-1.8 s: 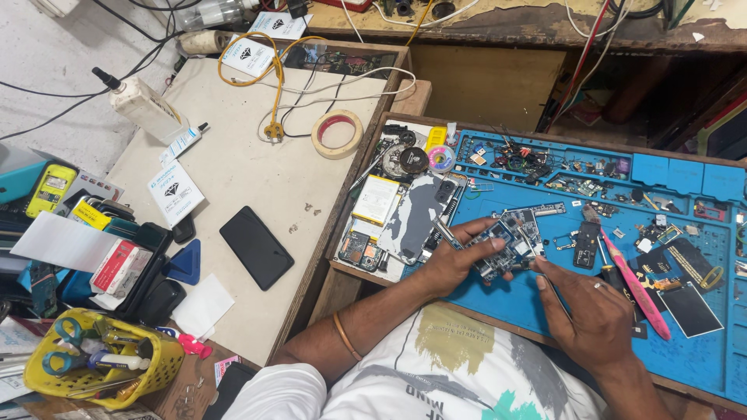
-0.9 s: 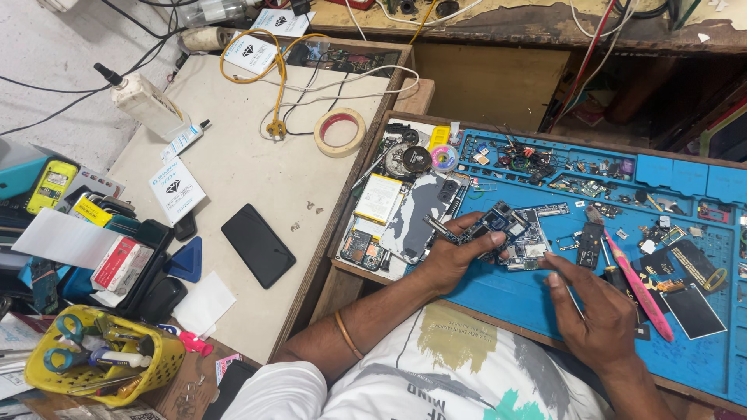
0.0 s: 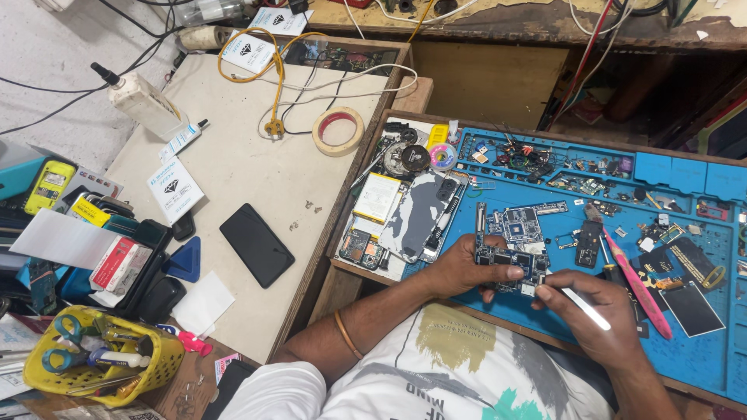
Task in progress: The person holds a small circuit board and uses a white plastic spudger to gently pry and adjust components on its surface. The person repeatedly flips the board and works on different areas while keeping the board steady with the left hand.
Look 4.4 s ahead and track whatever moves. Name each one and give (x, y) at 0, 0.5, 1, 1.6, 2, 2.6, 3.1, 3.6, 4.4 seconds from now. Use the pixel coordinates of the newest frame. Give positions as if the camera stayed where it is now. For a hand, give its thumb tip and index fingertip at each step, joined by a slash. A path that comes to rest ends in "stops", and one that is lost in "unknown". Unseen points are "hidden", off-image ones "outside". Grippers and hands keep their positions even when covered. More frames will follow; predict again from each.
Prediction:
small blue circuit board: (514, 264) (515, 268) (533, 255) (541, 247) (540, 250) (545, 243) (545, 238) stops
slim silvery-white pry tool: (577, 302) (579, 306) (597, 300) (594, 298) (588, 301) (602, 295) (600, 290) (597, 288) (588, 291)
left hand: (518, 273)/(506, 276) (519, 280)/(520, 276) (514, 272)/(517, 267) (508, 258)/(506, 261) (508, 251)/(506, 255) (505, 251)/(512, 230) (502, 251)/(511, 232) stops
right hand: (546, 294)/(540, 291) (545, 298)/(538, 299) (563, 284)/(559, 282) (562, 277)/(552, 283) (556, 280)/(548, 283) (570, 271)/(558, 275) (569, 268)/(556, 269) (567, 267)/(554, 270) (560, 271)/(549, 271)

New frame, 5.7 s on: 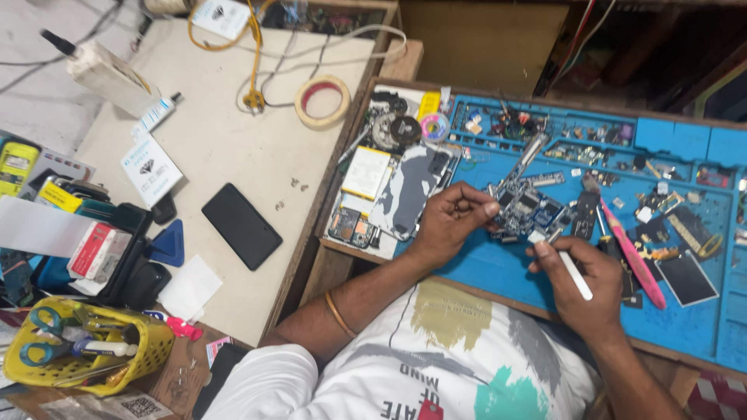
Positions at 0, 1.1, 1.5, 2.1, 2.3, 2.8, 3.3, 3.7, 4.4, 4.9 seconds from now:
small blue circuit board: (532, 212) (534, 213) (535, 211) (537, 211) (536, 211) (525, 221) (516, 226) (522, 221) (507, 233) (504, 233)
slim silvery-white pry tool: (570, 266) (571, 269) (574, 268) (576, 265) (576, 265) (572, 267) (568, 270) (575, 265) (559, 275) (553, 276)
left hand: (490, 208)/(490, 205) (491, 215)/(493, 200) (493, 216)/(494, 206) (493, 216)/(493, 209) (493, 215)/(494, 210) (472, 188)/(485, 192) (478, 190)/(487, 197) (477, 193)/(493, 191) (478, 191)/(488, 185) (476, 189)/(490, 182)
right hand: (541, 248)/(536, 252) (541, 250)/(536, 250) (544, 249)/(539, 249) (546, 246)/(540, 245) (547, 247)/(540, 245) (541, 252)/(535, 252) (537, 254)/(532, 256) (547, 248)/(539, 247) (528, 259)/(532, 257) (520, 265)/(524, 259)

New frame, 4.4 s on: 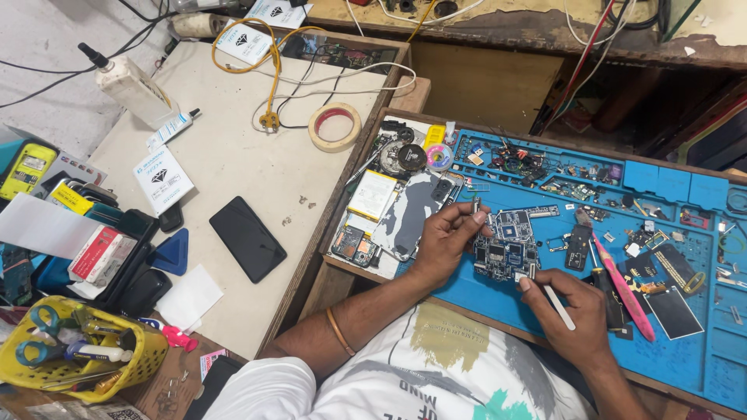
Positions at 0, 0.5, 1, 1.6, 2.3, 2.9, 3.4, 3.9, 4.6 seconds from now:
small blue circuit board: (505, 258) (503, 258) (503, 258) (501, 261) (539, 246) stops
slim silvery-white pry tool: (554, 301) (549, 302) (556, 299) (551, 300) (590, 295) stops
left hand: (480, 216)/(489, 211) (477, 215)/(491, 209) (476, 215)/(491, 210) (481, 218)/(495, 211) (502, 255)/(508, 221) (502, 253)/(507, 226) (501, 252)/(506, 235) (500, 251)/(502, 243) (500, 251)/(500, 243)
right hand: (525, 284)/(529, 283) (517, 289)/(521, 284) (530, 277)/(520, 287) (523, 284)/(519, 286) (561, 270)/(555, 271) (561, 270)/(554, 272) (562, 270)/(553, 272) (559, 270)/(551, 274) (561, 269)/(549, 278)

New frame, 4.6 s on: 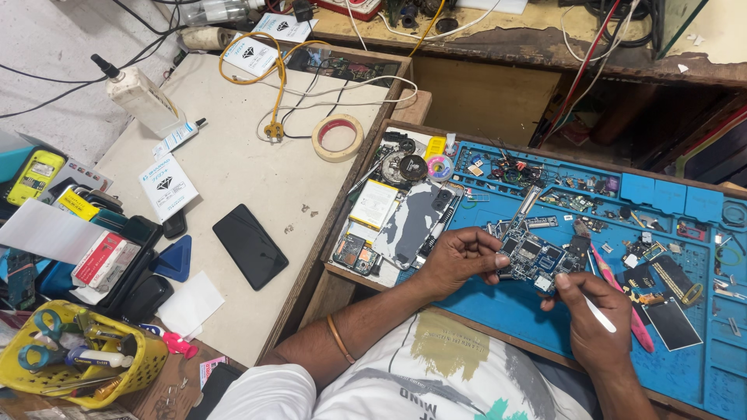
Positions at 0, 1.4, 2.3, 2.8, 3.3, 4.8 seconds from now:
small blue circuit board: (537, 255) (536, 269) (535, 271) (535, 269) (534, 269) (532, 260)
left hand: (500, 261)/(500, 253) (500, 265)/(505, 257) (502, 277)/(497, 268) (502, 277)/(496, 269) (502, 275)/(494, 270) (500, 265)/(495, 262)
right hand: (560, 280)/(548, 288) (546, 294)/(541, 294) (550, 290)/(554, 306) (550, 291)/(554, 308) (549, 291)/(554, 308) (552, 285)/(546, 289)

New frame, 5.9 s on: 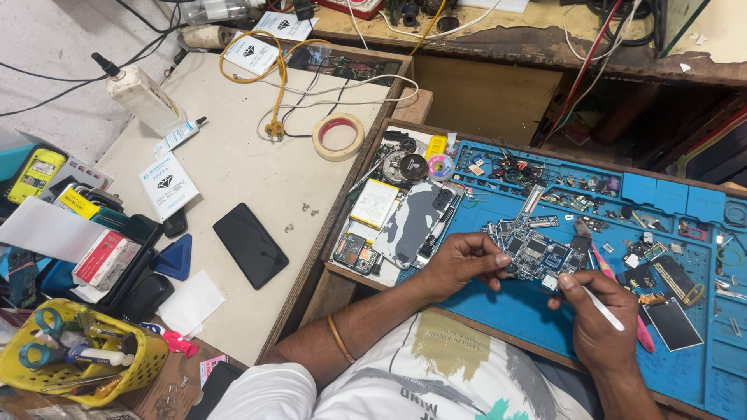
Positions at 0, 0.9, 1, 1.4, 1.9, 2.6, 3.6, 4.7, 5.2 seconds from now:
small blue circuit board: (540, 254) (542, 260) (541, 261) (538, 261) (506, 214) (516, 230) (512, 227) (519, 267) (514, 256)
slim silvery-white pry tool: (596, 302) (599, 305) (599, 305) (588, 308) (598, 284) (591, 294) (580, 307) (552, 297) (534, 302)
left hand: (502, 260)/(502, 265) (504, 263)/(508, 264) (504, 264)/(505, 267) (500, 261)/(499, 263) (489, 239)/(488, 238) (490, 243)/(490, 220) (487, 235)/(485, 215) (494, 246)/(507, 245) (490, 241)/(498, 237)
right hand: (565, 282)/(557, 282) (566, 284)/(558, 290) (565, 285)/(558, 291) (549, 288)/(549, 299) (591, 279)/(597, 253) (582, 283)/(575, 264) (567, 290)/(557, 274) (539, 287)/(538, 270) (524, 294)/(521, 275)

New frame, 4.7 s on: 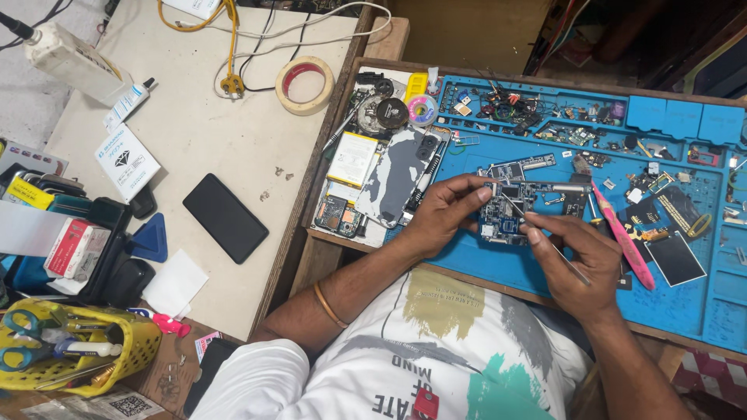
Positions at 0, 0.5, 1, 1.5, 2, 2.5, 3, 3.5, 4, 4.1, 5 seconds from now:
small blue circuit board: (511, 212) (506, 201) (499, 208) (500, 205) (502, 210) (508, 217) (496, 222) (497, 225) (518, 216) (513, 207) (483, 171)
slim silvery-white pry tool: (547, 243) (528, 250) (586, 240) (564, 246) (560, 243) (562, 242) (549, 249) (552, 249) (577, 248) (577, 246) (539, 240)
left hand: (483, 193)/(498, 189) (480, 188)/(489, 182) (474, 186)/(477, 188) (473, 182)/(490, 175) (479, 188)/(491, 181) (485, 199)/(483, 196) (481, 198)/(476, 195) (487, 201)/(481, 197) (503, 233)/(503, 209) (502, 224)/(502, 202) (479, 189)/(471, 151)
right hand: (533, 234)/(531, 215) (517, 242)/(513, 222) (576, 227)/(570, 211) (543, 224)/(538, 212) (530, 224)/(522, 223) (530, 225)/(521, 223) (517, 232)/(510, 229) (521, 232)/(513, 231) (544, 223)/(538, 219) (543, 223)/(537, 218) (529, 236)/(532, 220)

